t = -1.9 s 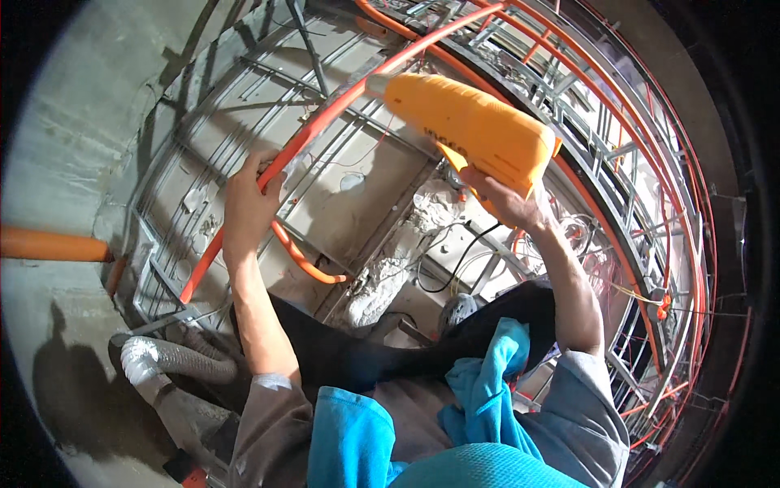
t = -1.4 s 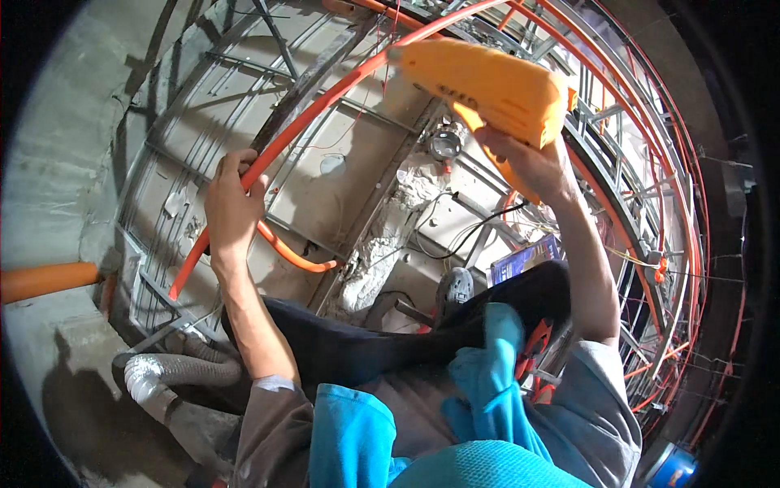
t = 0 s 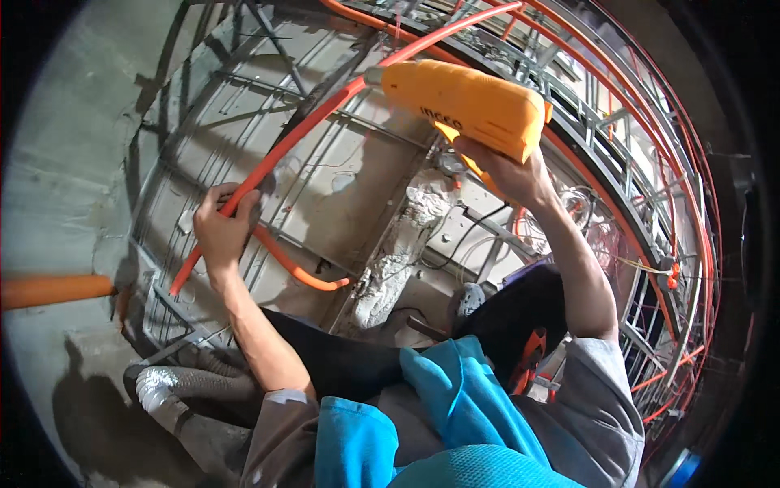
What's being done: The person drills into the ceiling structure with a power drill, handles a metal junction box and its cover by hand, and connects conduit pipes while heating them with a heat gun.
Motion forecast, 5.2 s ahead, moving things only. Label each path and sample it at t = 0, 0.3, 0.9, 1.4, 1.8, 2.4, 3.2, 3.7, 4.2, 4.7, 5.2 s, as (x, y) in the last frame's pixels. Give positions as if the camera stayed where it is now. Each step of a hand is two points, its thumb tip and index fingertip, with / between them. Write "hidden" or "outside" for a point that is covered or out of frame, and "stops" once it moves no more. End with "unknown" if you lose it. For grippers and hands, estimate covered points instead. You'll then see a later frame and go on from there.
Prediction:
yellow heat gun: (466, 106) (513, 82) (492, 92) (413, 146) (457, 107) (520, 71) (457, 105) (417, 137) (490, 80) (496, 77) (453, 108)
long orange conduit pipe: (324, 110) (337, 101) (320, 109) (315, 116) (311, 117) (319, 108) (322, 112) (322, 106) (377, 61) (380, 58) (319, 105)
left hand: (256, 193)/(239, 188) (252, 197)/(236, 189) (244, 192)/(231, 195) (250, 195)/(231, 197) (248, 193)/(231, 197) (245, 194)/(227, 192) (257, 184)/(241, 185) (261, 171)/(246, 165) (254, 170)/(236, 174) stops
right hand: (460, 147)/(464, 122) (502, 110)/(508, 97) (481, 122)/(488, 117) (421, 186)/(420, 157) (450, 145)/(455, 119) (501, 97)/(510, 90) (447, 141)/(455, 113) (417, 176)/(420, 147) (478, 115)/(485, 96) (487, 108)/(495, 94) (449, 146)/(453, 120)

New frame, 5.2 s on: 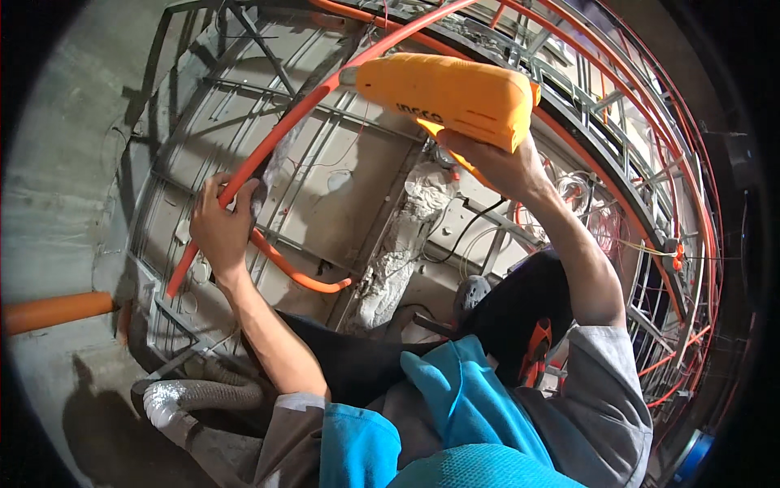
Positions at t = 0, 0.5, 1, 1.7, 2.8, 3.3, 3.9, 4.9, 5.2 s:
yellow heat gun: (447, 96) (415, 122) (461, 74) (471, 69) (402, 118) (480, 62) (479, 58) (445, 94) (476, 67)
long orange conduit pipe: (307, 104) (288, 121) (290, 116) (281, 133) (275, 138) (291, 120) (294, 117) (259, 159) (276, 141)
left hand: (250, 181)/(229, 179) (250, 177)/(233, 176) (239, 189)/(222, 187) (230, 214)/(219, 215) (231, 208)/(221, 205) (225, 219)/(212, 221) (220, 230)/(207, 227) (230, 217)/(220, 213) (232, 217)/(222, 214)
right hand: (445, 136)/(448, 109) (420, 166)/(416, 140) (458, 111)/(463, 107) (463, 106)/(473, 106) (412, 161)/(414, 137) (472, 97)/(478, 90) (470, 94)/(477, 85) (444, 122)/(448, 119) (470, 99)/(476, 98)

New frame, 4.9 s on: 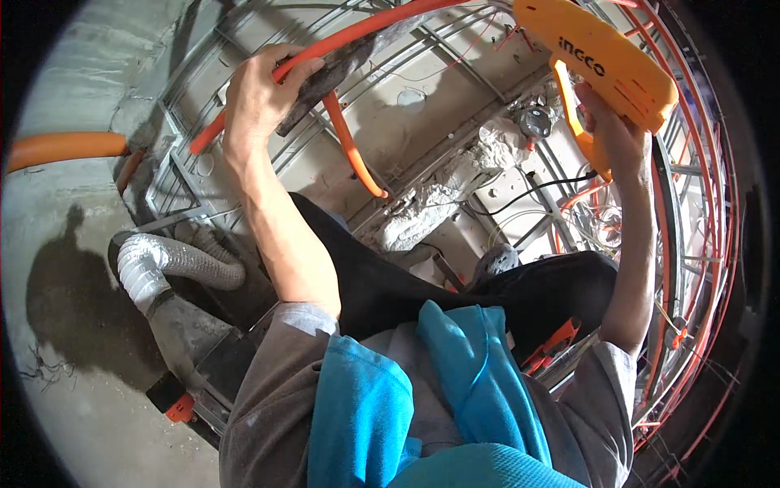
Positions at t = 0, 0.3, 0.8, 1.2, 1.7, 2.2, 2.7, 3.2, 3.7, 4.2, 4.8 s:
yellow heat gun: (594, 66) (621, 64) (616, 58) (570, 64) (575, 59) (617, 56) (580, 57) (567, 55) (607, 55) (629, 63) (590, 56)
long orange conduit pipe: (383, 20) (409, 13) (407, 10) (400, 16) (397, 17) (401, 15) (404, 12) (420, 6) outside outside (412, 4)
left hand: (320, 61)/(306, 56) (321, 63)/(307, 59) (320, 66)/(301, 59) (318, 67)/(304, 67) (321, 62)/(308, 61) (321, 66)/(304, 60) (318, 58)/(309, 57) (306, 68)/(295, 67) (264, 82)/(256, 79) (220, 99)/(217, 96) (271, 82)/(253, 81)
right hand: (583, 87)/(583, 88) (604, 84)/(607, 87) (599, 82)/(602, 86) (559, 101)/(567, 82) (561, 91)/(564, 83) (598, 74)/(601, 75) (568, 89)/(572, 75) (552, 91)/(561, 64) (592, 78)/(595, 68) (612, 80)/(617, 82) (574, 87)/(579, 79)

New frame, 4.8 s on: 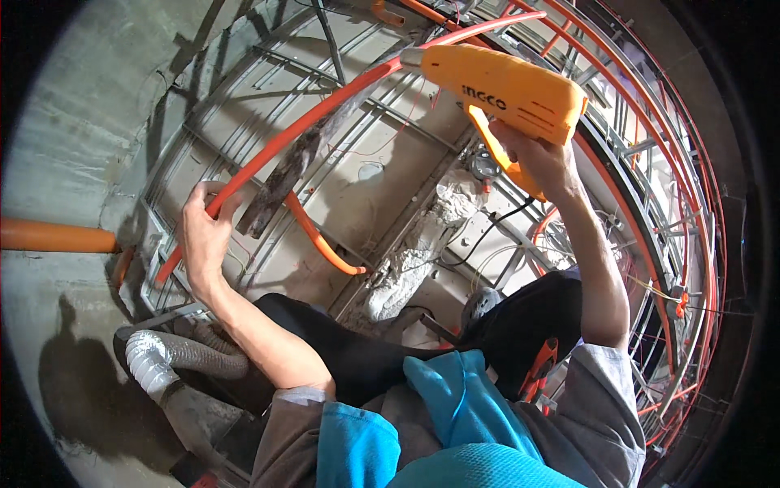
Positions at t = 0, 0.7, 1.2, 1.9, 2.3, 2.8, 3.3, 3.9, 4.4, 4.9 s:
yellow heat gun: (503, 93) (506, 93) (539, 80) (484, 103) (451, 129) (511, 86) (527, 75) (489, 92) (455, 123) (509, 88)
long orange conduit pipe: (341, 95) (337, 103) (315, 117) (328, 108) (328, 107) (337, 99) (331, 96) (329, 98) (327, 106) (325, 104)
left hand: (238, 192)/(223, 192) (262, 180)/(246, 176) (247, 193)/(233, 193) (258, 190)/(245, 187) (266, 175)/(255, 171) (252, 197)/(239, 191) (226, 212)/(216, 206) (245, 196)/(230, 187) (257, 186)/(245, 186) (232, 204)/(226, 202)
right hand: (494, 130)/(500, 118) (499, 126)/(503, 115) (525, 106)/(530, 108) (479, 139)/(482, 122) (454, 166)/(454, 135) (502, 117)/(507, 110) (513, 102)/(519, 103) (484, 124)/(485, 110) (454, 163)/(454, 126) (500, 117)/(505, 110)

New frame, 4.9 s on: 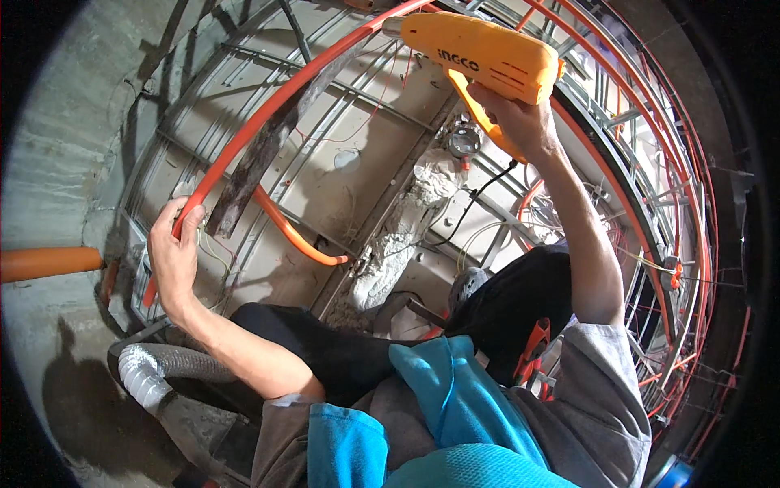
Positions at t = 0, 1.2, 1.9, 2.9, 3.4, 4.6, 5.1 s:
yellow heat gun: (480, 57) (476, 55) (420, 99) (498, 48) (474, 52) (483, 52) (501, 42)
left hand: (199, 206)/(194, 204) (201, 212)/(188, 212) (224, 177)/(217, 177) (199, 213)/(190, 211) (201, 215)/(187, 209) (208, 214)/(195, 208) (173, 235)/(167, 231)
right hand: (472, 88)/(477, 81) (467, 88)/(472, 82) (424, 138)/(423, 108) (488, 75)/(493, 73) (468, 84)/(473, 78) (475, 77)/(479, 71) (489, 67)/(494, 65)

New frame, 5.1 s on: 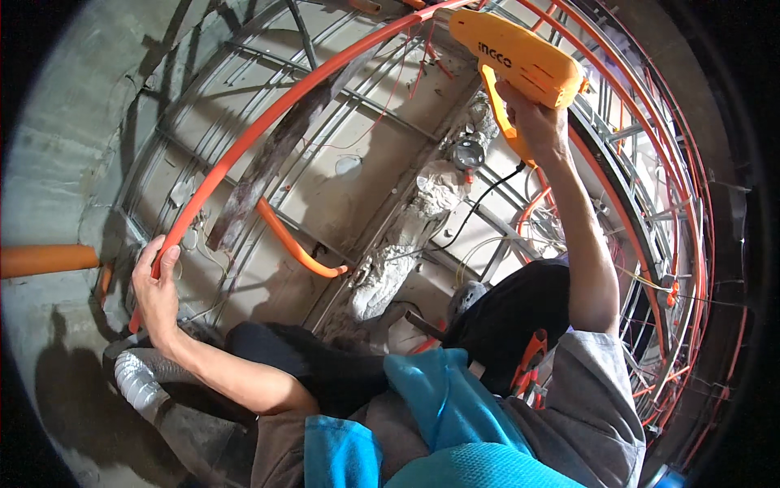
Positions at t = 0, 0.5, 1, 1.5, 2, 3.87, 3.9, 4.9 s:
yellow heat gun: (514, 60) (476, 79) (432, 117) (453, 93) (488, 70) (473, 83) (476, 82) (473, 88)
long orange conduit pipe: (290, 98) (297, 97) (294, 108) (300, 100) (295, 104) (286, 114) (287, 112) (307, 93)
left hand: (172, 247)/(166, 241) (202, 220)/(188, 215) (223, 202)/(211, 195) (213, 204)/(204, 200) (193, 228)/(184, 222) (211, 217)/(204, 209) (209, 219)/(201, 211) (210, 231)/(199, 225)
right hand: (501, 86)/(506, 83) (467, 117)/(473, 96) (434, 159)/(432, 128) (450, 136)/(453, 110) (481, 105)/(486, 91) (468, 125)/(472, 105) (469, 123)/(473, 105) (466, 127)/(465, 101)

